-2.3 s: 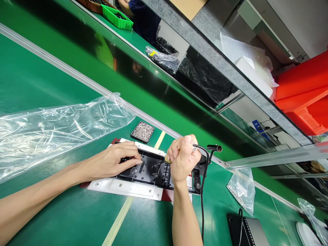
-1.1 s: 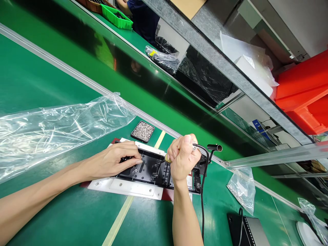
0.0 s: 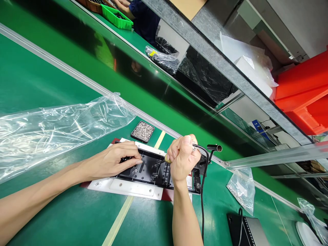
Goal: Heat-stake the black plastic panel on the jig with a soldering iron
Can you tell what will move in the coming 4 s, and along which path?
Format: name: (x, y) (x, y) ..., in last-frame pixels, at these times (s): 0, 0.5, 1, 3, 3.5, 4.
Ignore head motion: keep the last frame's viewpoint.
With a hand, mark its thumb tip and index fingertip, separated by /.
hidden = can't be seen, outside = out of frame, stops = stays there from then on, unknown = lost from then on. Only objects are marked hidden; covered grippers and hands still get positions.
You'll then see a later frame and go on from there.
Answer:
long black plastic panel: (153, 170) (153, 170) (153, 170) hidden hidden (143, 169)
yellow-handled soldering iron: (175, 154) (175, 154) (175, 154) (283, 183) (262, 162) (239, 156)
right hand: (188, 132)/(182, 152) (187, 132)/(181, 152) (188, 131)/(181, 151) (314, 191)/(296, 196) (279, 163)/(264, 166) (250, 159)/(239, 156)

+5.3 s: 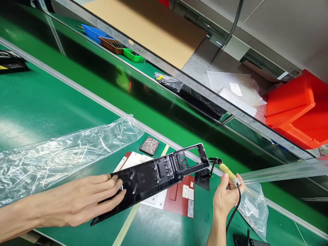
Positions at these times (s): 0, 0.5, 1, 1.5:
right hand: (225, 173)/(236, 174) (212, 181)/(211, 182) (175, 189)/(177, 172) (169, 190)/(169, 173)

